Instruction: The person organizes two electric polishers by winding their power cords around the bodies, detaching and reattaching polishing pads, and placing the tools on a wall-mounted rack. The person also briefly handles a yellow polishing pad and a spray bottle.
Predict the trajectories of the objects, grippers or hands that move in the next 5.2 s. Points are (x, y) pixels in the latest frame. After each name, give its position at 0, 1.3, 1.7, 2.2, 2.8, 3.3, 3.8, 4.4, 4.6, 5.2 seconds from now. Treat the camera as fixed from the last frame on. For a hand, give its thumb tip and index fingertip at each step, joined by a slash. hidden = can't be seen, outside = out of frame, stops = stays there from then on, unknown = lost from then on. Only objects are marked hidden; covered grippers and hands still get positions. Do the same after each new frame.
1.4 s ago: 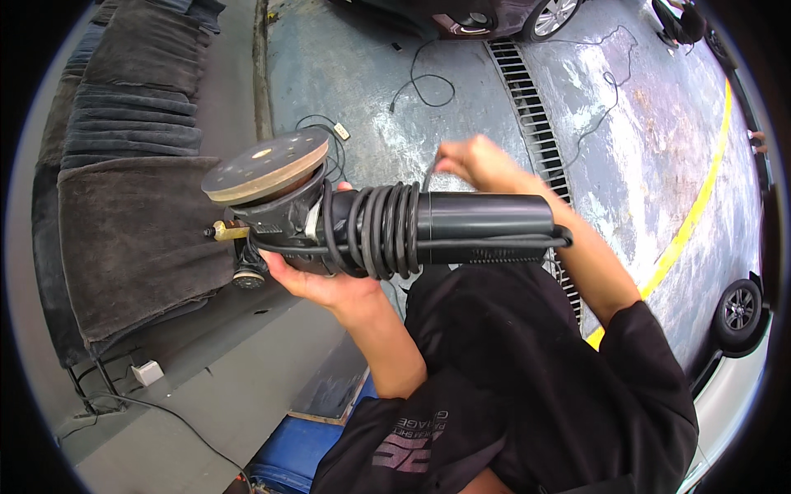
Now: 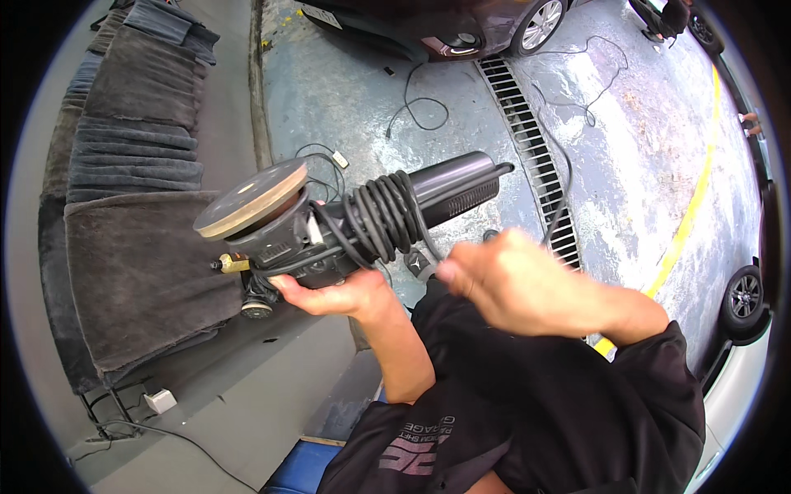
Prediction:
black corded electric polisher with blue backing plate: (350, 222) (356, 246) (351, 255) (327, 232) (326, 240) (322, 233) (321, 240) (331, 262) (332, 255) (335, 255)
left hand: (267, 282)/(260, 232) (248, 306)/(248, 238) (221, 319)/(234, 250) (187, 344)/(200, 208) (246, 290)/(271, 212) (242, 292)/(255, 218) (248, 292)/(263, 219) (230, 330)/(252, 232) (235, 320)/(262, 225) (235, 317)/(256, 226)
right hand: (447, 269)/(478, 274) (436, 305)/(448, 311) (434, 296)/(416, 178) (407, 259)/(392, 199) (442, 73)/(471, 70) (413, 309)/(420, 299) (448, 165)/(466, 141) (427, 240)/(421, 233) (437, 120)/(443, 110) (430, 305)/(415, 288)

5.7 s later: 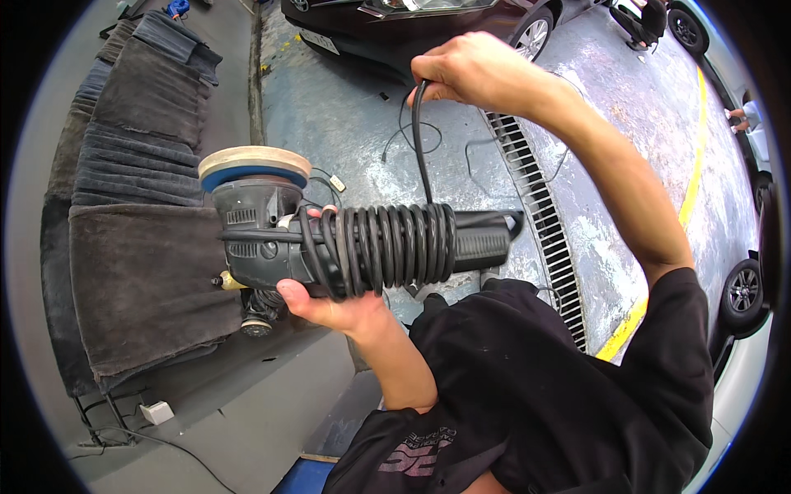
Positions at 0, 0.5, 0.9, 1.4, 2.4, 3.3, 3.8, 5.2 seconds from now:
black corded electric polisher with blue backing plate: (350, 241) (318, 237) (345, 246) (318, 242) (315, 238) (338, 232) (335, 219) (330, 247)
left hand: (265, 290)/(299, 215) (249, 298)/(250, 230) (249, 317)/(285, 218) (250, 294)/(254, 236) (268, 290)/(271, 219) (272, 274)/(286, 211) (255, 273)/(270, 210) (278, 290)/(282, 236)
right hand: (429, 100)/(444, 80) (443, 296)/(461, 293) (402, 188)/(405, 177) (468, 277)/(520, 270) (442, 197)/(470, 185) (438, 157)/(458, 126) (410, 270)/(402, 259) (381, 141)/(384, 121)

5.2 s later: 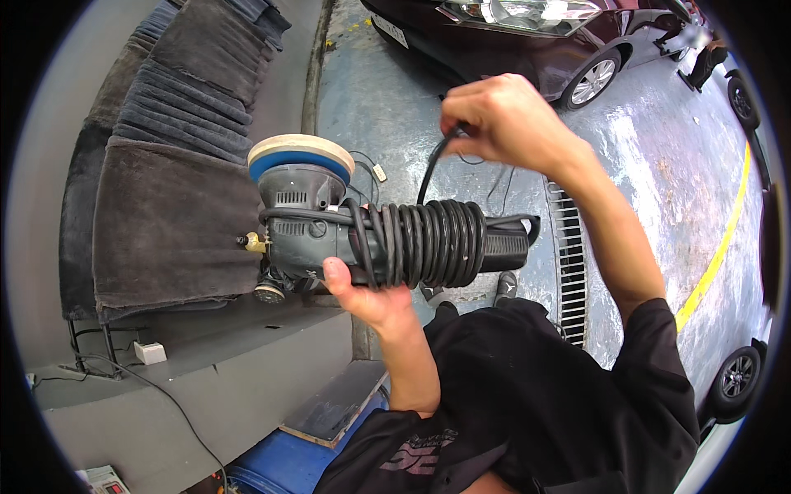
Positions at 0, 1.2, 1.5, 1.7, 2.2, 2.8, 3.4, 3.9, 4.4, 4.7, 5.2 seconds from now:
black corded electric polisher with blue backing plate: (377, 237) (390, 225) (384, 215) (378, 203) (406, 209) (387, 220) (387, 205) (386, 222) (391, 231) (370, 224) (384, 192)
left hand: (318, 266)/(330, 215) (352, 248)/(333, 204) (358, 237)/(317, 202) (322, 239)/(314, 194) (273, 252)/(308, 180) (332, 233)/(323, 187) (284, 243)/(305, 186) (279, 262)/(307, 190) (290, 261)/(329, 186) (304, 261)/(322, 192) (280, 244)/(300, 185)
right hand: (450, 149)/(457, 130) (460, 114)/(477, 91) (505, 264)/(532, 262) (457, 298)/(465, 294) (408, 189)/(411, 175) (493, 159)/(516, 135) (411, 291)/(420, 286) (412, 285)/(402, 259) (422, 160)/(434, 131) (483, 193)/(531, 170) (415, 276)/(423, 280)

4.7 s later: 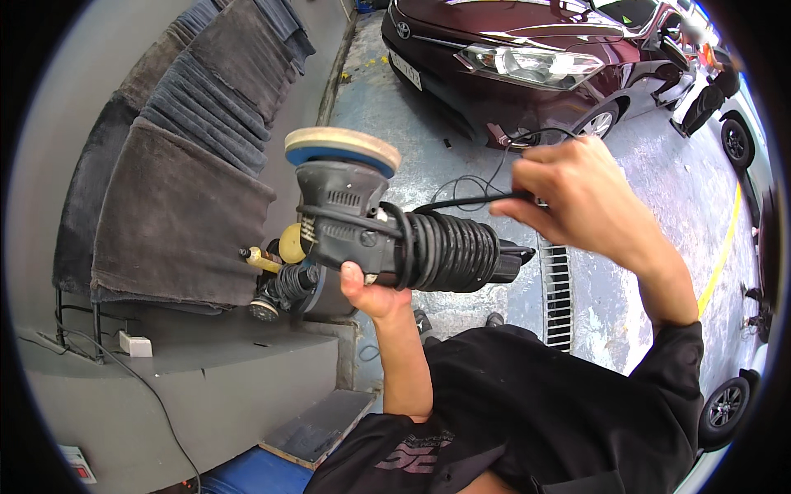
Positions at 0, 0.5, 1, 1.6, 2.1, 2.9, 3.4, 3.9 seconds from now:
black corded electric polisher with blue backing plate: (395, 241) (412, 214) (447, 247) (447, 244) (413, 222) (443, 250) (397, 257) (389, 250)
left hand: (334, 266)/(353, 208) (318, 245)/(336, 197) (336, 234)/(405, 184) (380, 235)/(394, 192) (347, 230)/(368, 194) (344, 234)/(374, 206) (318, 270)/(348, 216) (294, 293)/(312, 228)
right hand: (504, 217)/(543, 202) (429, 294)/(433, 300) (453, 246)/(446, 234) (532, 193)/(548, 171) (460, 328)/(458, 326) (462, 266)/(456, 249) (500, 231)/(517, 220) (436, 332)/(440, 325)

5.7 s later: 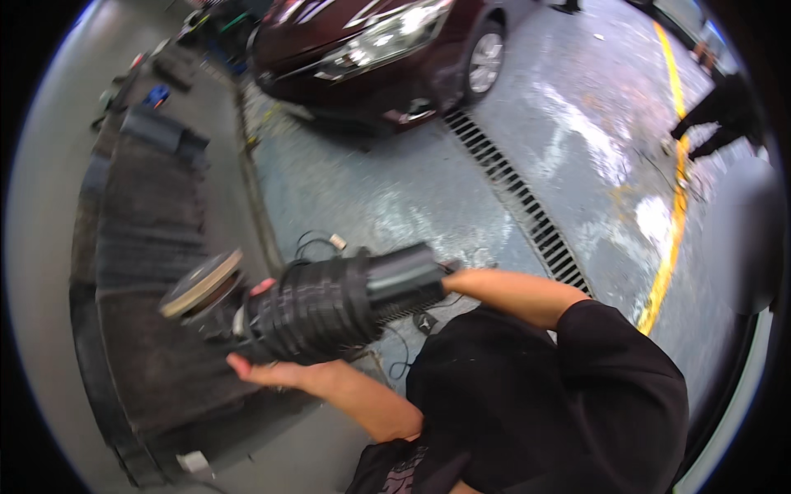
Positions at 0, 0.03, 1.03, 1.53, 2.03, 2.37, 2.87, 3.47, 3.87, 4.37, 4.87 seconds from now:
black corded electric polisher with blue backing plate: (309, 306) (316, 302) (306, 294) (291, 304) (296, 328) (280, 335) (298, 333) (276, 345) (287, 338) (300, 329) (330, 324)
left hand: (231, 356)/(246, 293) (235, 351)/(252, 290) (237, 343)/(245, 284) (244, 361)/(237, 314) (243, 374)/(245, 322) (246, 390)/(234, 341) (250, 389)/(246, 333) (245, 407)/(234, 361) (251, 399)/(245, 342) (267, 366)/(260, 331) (328, 318)/(308, 332)
right hand: (375, 289)/(370, 291) (370, 274)/(368, 274) (353, 242)/(353, 236) (352, 324)/(369, 323) (324, 250)/(330, 240) (318, 316)/(342, 304) (343, 277)/(338, 269) (333, 341)/(341, 326) (375, 336)/(351, 328) (301, 246)/(308, 238) (359, 327)/(340, 305)

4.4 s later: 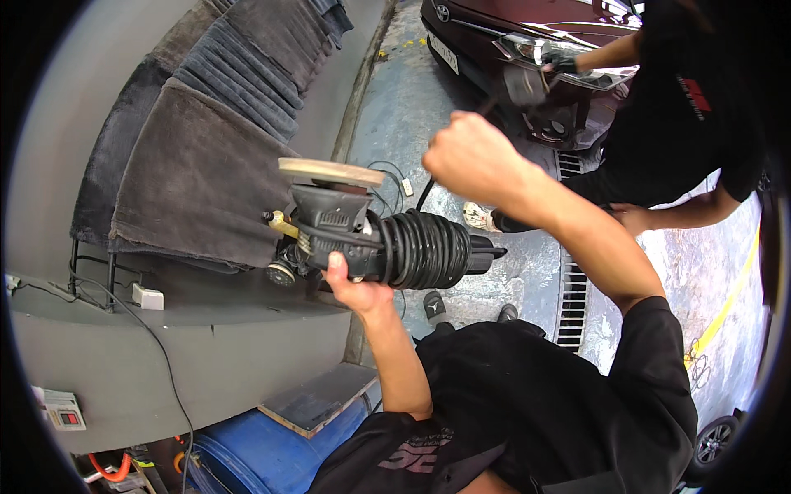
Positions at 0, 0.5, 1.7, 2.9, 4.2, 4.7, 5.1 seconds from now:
black corded electric polisher with blue backing plate: (383, 243) (404, 256) (418, 362) (422, 346) (421, 337) (437, 321) (434, 327)
left hand: (326, 257)/(335, 218) (410, 250)/(375, 249) (416, 359)/(375, 359) (425, 338)/(390, 334) (376, 351)/(382, 346) (436, 333)/(430, 313) (425, 343)/(421, 319)
right hand: (443, 170)/(454, 169) (437, 277)/(428, 246) (426, 373)/(417, 338) (430, 348)/(419, 319) (430, 350)/(425, 316) (437, 322)/(442, 300) (472, 295)/(458, 292)

